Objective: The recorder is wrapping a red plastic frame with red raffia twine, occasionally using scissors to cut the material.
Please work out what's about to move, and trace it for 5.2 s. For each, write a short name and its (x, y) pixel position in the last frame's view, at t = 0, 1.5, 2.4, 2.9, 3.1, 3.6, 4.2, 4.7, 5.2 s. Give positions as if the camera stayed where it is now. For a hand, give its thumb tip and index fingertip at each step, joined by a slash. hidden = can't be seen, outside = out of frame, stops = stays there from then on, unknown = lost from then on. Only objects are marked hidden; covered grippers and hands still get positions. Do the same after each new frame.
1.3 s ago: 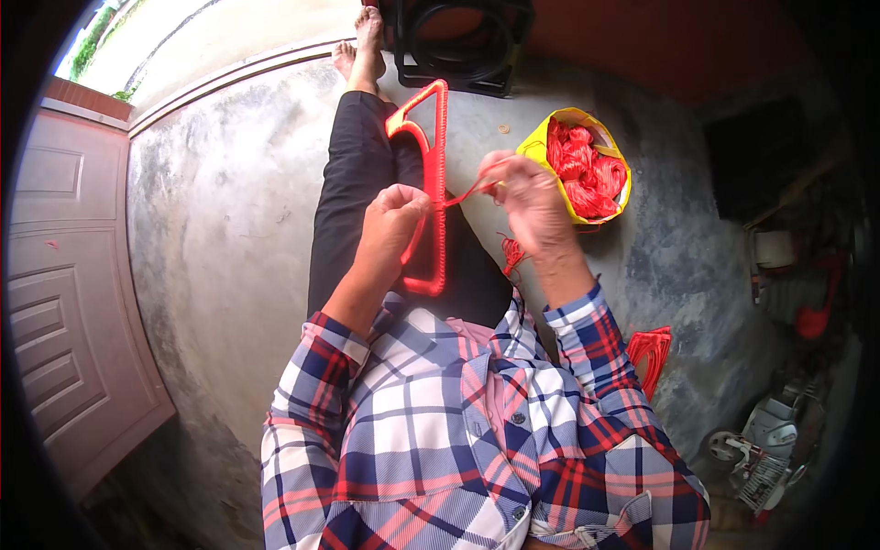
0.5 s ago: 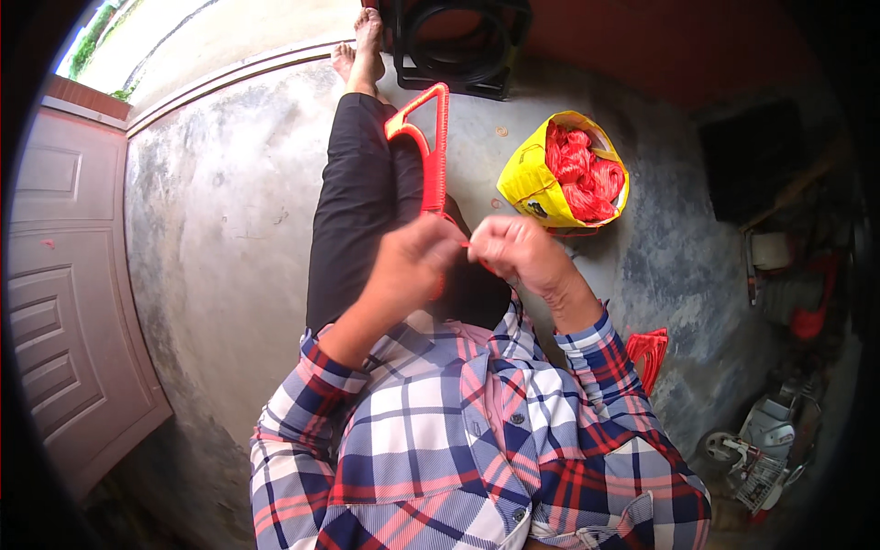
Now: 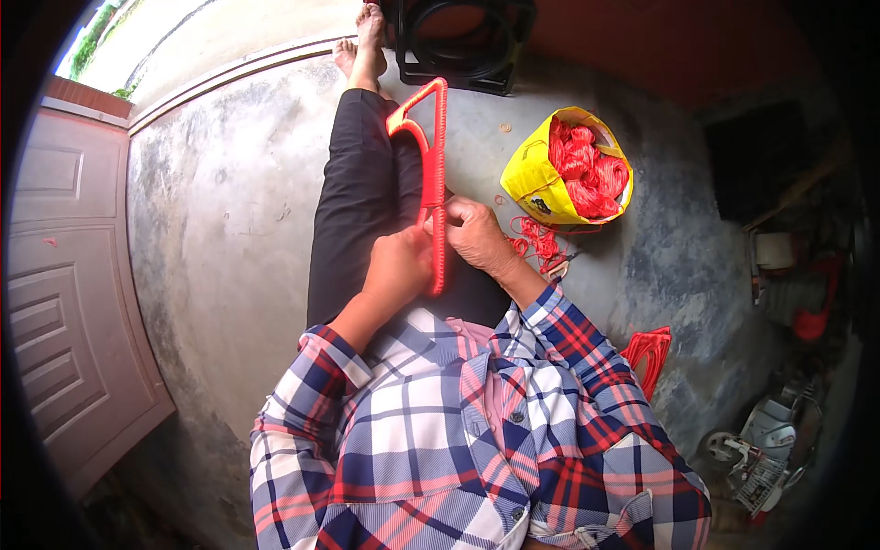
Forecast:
strand of red raffia twine: (440, 220) (439, 211) (460, 200) (465, 219) (452, 226) (460, 194) (442, 214) (447, 206) (443, 240)
left hand: (425, 249)/(424, 247) (424, 216)/(426, 212) (420, 206)/(423, 197) (425, 213)/(422, 192) (438, 227)/(443, 224) (418, 212)/(415, 215) (423, 225)/(427, 218) (430, 230)/(432, 226) (455, 229)/(427, 204)
right hand: (430, 223)/(431, 215) (437, 225)/(439, 223) (514, 161)/(507, 164) (484, 207)/(486, 217) (459, 227)/(461, 235) (483, 181)/(478, 186) (444, 217)/(439, 213) (452, 209)/(453, 206) (467, 243)/(466, 250)

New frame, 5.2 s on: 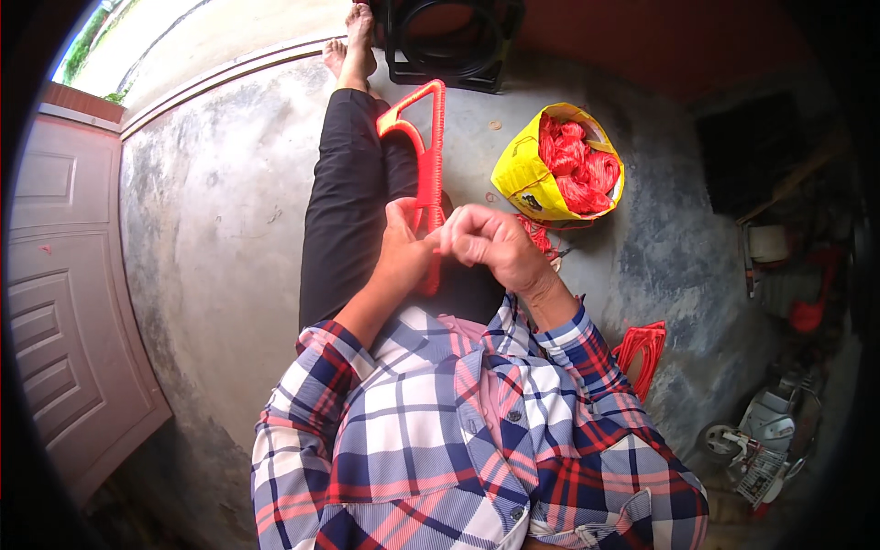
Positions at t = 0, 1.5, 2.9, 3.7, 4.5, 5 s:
red twine-wrapped plastic frame: (425, 184) (356, 191) (402, 188) (412, 189) (407, 186) (409, 180)
red-handled scissors: (557, 258) (557, 258) (546, 265) (553, 271) (499, 291) (515, 286)
strand of red raffia twine: (435, 238) hidden (439, 225) (449, 228) (445, 222) (444, 216)
left hand: (447, 227)/(419, 203) (352, 245)/(367, 210) (403, 217)/(405, 208) (413, 221)/(414, 212) (411, 214)/(397, 185) (414, 214)/(419, 207)
right hand: (458, 240)/(458, 247) (414, 296)/(418, 296) (526, 265)/(529, 276) (532, 277)/(537, 288) (504, 320)/(493, 314) (513, 305)/(506, 285)

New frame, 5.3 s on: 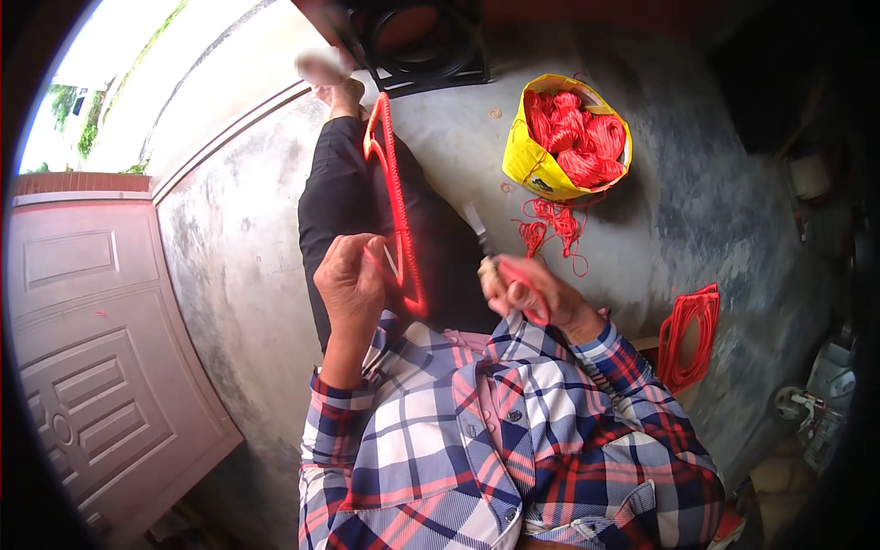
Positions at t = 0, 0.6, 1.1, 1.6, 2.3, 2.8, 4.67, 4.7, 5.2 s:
red twine-wrapped plastic frame: (393, 206) (392, 209) (396, 202) (392, 202) (414, 191) (419, 147) (348, 246) (349, 246) (366, 247)
red-handled scissors: (495, 261) (424, 272) (446, 191) (553, 282) (564, 275) (575, 268) stops
strand of red raffia twine: (377, 261) (353, 292) (470, 303) hidden hidden hidden hidden hidden hidden
left hand: (378, 237)/(378, 239) (382, 256)/(382, 258) (457, 284)/(474, 275) (408, 248)/(384, 212) (461, 260)/(440, 234) (505, 279)/(475, 235) (427, 364)/(406, 335) (427, 365)/(406, 336) (432, 366)/(412, 342)
right hand: (520, 283)/(498, 297) (429, 271)/(440, 302) (467, 197)/(437, 228) (551, 277)/(559, 297) (530, 236)/(522, 239) (641, 150)/(602, 123) (464, 146)/(454, 188) (463, 144)/(452, 187) (457, 155)/(446, 182)

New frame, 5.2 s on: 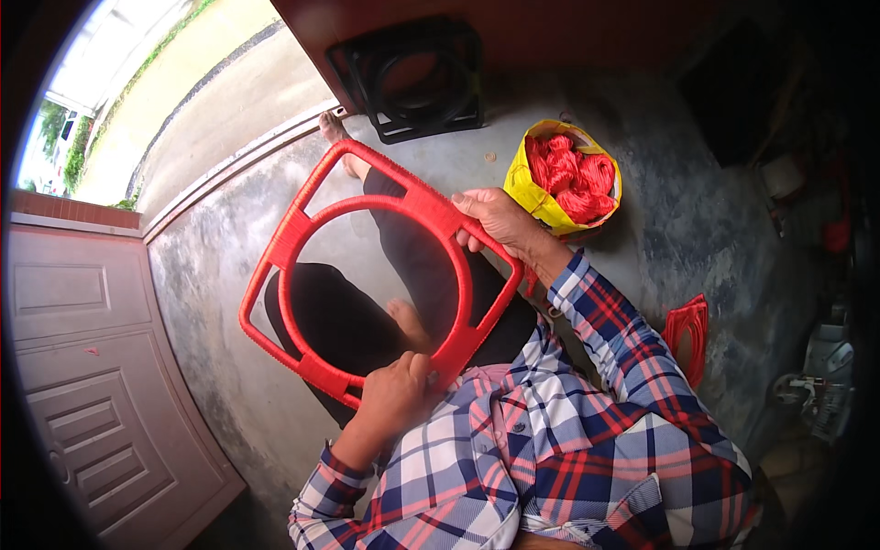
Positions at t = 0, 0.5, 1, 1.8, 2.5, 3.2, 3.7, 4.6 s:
red twine-wrapped plastic frame: (375, 283) (387, 281) (383, 287) (373, 296) (393, 295) (591, 202) (628, 236) (481, 221)
left hand: (442, 391)/(422, 371) (441, 384)/(422, 366) (239, 291)/(231, 281) (307, 206)/(295, 217) (327, 203)/(296, 217) (323, 209)/(304, 185) (329, 219)/(324, 204) (350, 240)/(367, 233)
right hand: (456, 195)/(447, 220) (467, 180)/(448, 196) (485, 182)/(463, 196) (456, 221)/(449, 226) (449, 227)/(442, 231) (648, 256)/(632, 252) (663, 299)/(653, 295) (599, 215)/(580, 225)

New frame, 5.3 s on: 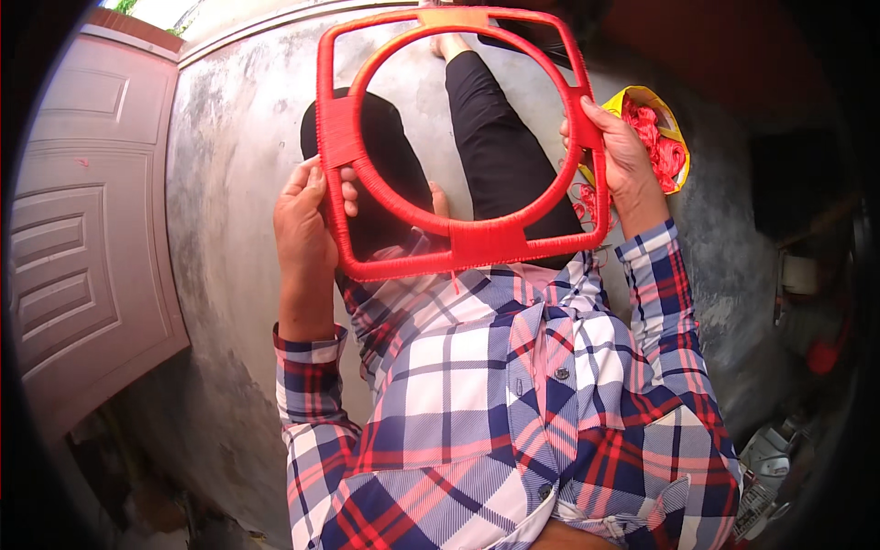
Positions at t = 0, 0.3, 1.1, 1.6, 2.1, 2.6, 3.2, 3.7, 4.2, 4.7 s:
red twine-wrapped plastic frame: (463, 131) (441, 146) (432, 148) (439, 147) (373, 166) (375, 178) stops
left hand: (321, 169)/(332, 153) (378, 223)/(368, 179) (432, 250)/(426, 230) (425, 260)/(427, 226) (445, 234)/(418, 213) (433, 213)/(432, 216) (434, 202)/(439, 205) (438, 201)/(444, 206) (431, 212)/(445, 210) (434, 212)/(446, 211)
right hand: (587, 99)/(570, 108) (548, 94)/(533, 104) (532, 87)/(520, 99) (535, 90)/(522, 100) (516, 163)/(499, 188) (473, 225)/(490, 237) (479, 228)/(491, 239) (487, 187)/(486, 210) (471, 217)/(473, 228) (473, 218)/(476, 230)

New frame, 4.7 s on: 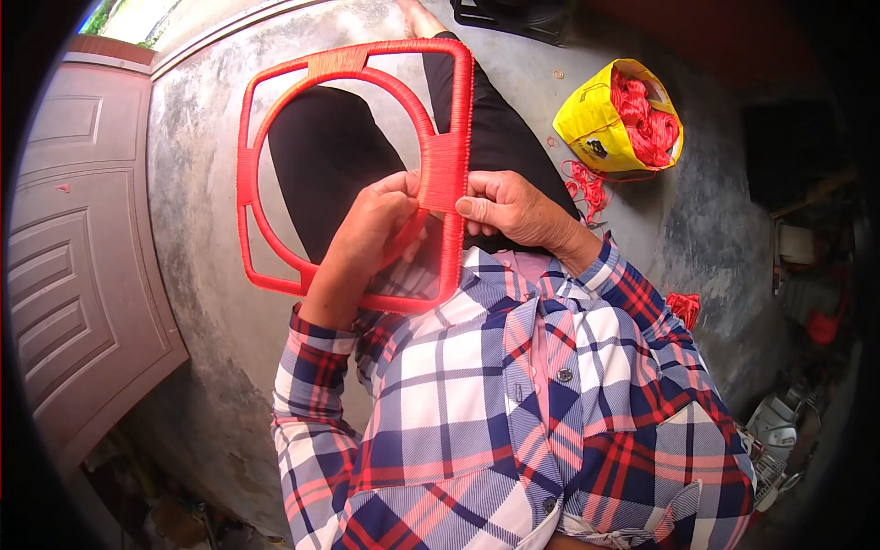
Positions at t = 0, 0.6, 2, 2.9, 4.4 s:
red twine-wrapped plastic frame: (351, 172) (350, 169) (342, 177) (290, 166) (287, 165)
left hand: (413, 200)/(426, 198) (433, 176)/(444, 192) (433, 185)/(437, 199) (250, 40)/(216, 24) outside
right hand: (456, 203)/(460, 216) (452, 202)/(462, 216) (446, 139)/(433, 144) (471, 146)/(446, 135) (450, 167)/(428, 154)

